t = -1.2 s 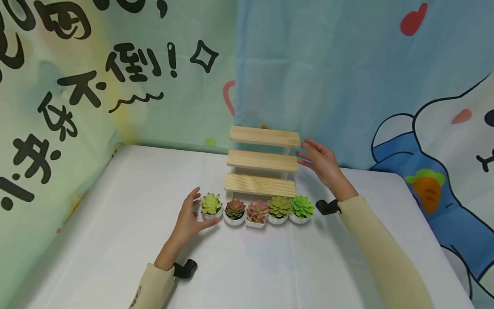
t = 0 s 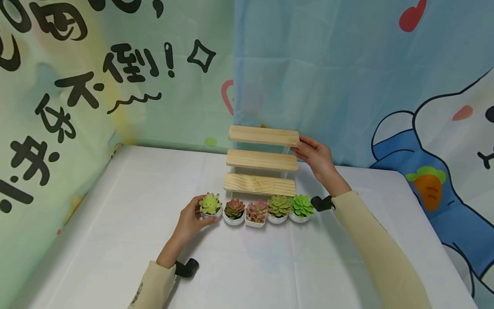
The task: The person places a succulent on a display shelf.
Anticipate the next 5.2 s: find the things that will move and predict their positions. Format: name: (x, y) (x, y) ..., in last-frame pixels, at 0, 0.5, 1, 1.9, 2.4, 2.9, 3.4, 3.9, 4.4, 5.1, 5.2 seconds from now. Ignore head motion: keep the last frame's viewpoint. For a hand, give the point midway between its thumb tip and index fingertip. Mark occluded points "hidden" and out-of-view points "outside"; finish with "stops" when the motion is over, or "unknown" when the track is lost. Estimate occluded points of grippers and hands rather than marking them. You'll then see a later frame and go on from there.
pale green succulent in round white pot: (211, 206) (207, 201) (210, 188) (233, 160) (244, 147) (258, 138) (269, 133) (277, 129) stops
left hand: (230, 204) (228, 199) (231, 187) (252, 161) (262, 150) (276, 141) (287, 136) (294, 133) (296, 132) (287, 131) (285, 132)

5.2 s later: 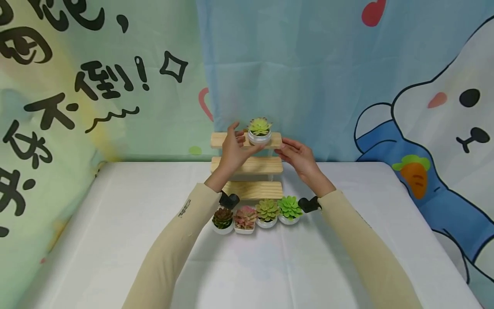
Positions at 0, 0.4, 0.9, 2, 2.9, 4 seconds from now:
dark red-green succulent in round white pot: (223, 221) (223, 221) (223, 221) (223, 221) (222, 219) (219, 204)
left hand: (267, 134) (254, 144) (241, 161) (232, 200) (242, 213) (238, 200)

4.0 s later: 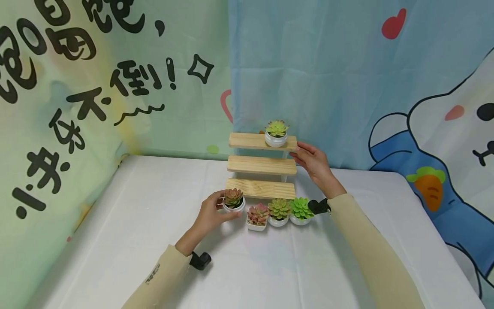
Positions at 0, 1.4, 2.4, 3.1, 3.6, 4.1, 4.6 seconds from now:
dark red-green succulent in round white pot: (234, 201) (240, 165) (245, 145) (249, 135) (252, 134) stops
left hand: (252, 199) (258, 165) (263, 147) (268, 137) (272, 136) (269, 135) (264, 143)

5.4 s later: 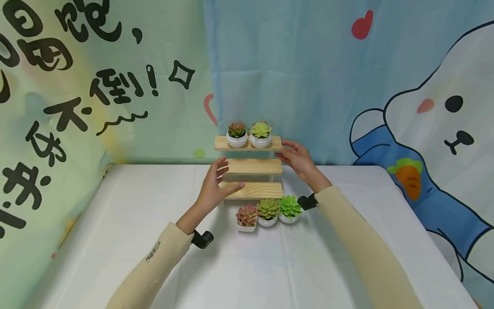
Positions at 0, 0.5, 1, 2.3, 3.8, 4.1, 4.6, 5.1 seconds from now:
pink succulent in square white pot: (247, 218) (247, 218) (247, 218) (243, 211) (250, 164) (253, 160) (261, 160) (262, 159)
left hand: (251, 168) (254, 191) (259, 208) (260, 206) (265, 163) (269, 159) (276, 158) (277, 157)

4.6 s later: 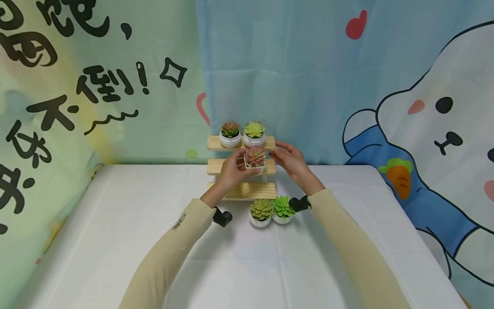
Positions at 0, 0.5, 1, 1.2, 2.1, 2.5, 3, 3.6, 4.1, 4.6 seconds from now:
left hand: (270, 158) (271, 157) (271, 157) (269, 158) (255, 172) (254, 179) (255, 188) (258, 197) (266, 202) (274, 207)

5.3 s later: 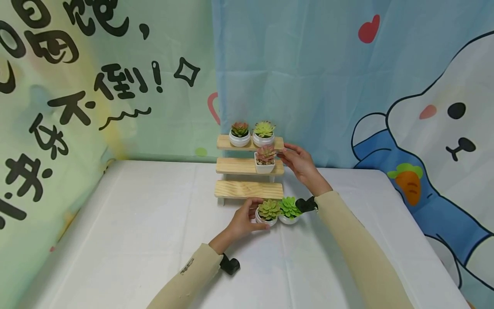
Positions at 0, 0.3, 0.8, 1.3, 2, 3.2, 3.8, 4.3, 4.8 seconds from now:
olive green succulent in round white pot: (268, 212) (267, 211) (262, 209) (255, 201) (240, 176) (238, 158) stops
left hand: (281, 209) (280, 209) (276, 205) (268, 198) (255, 175) (253, 159) (252, 159) (248, 165) (249, 168)

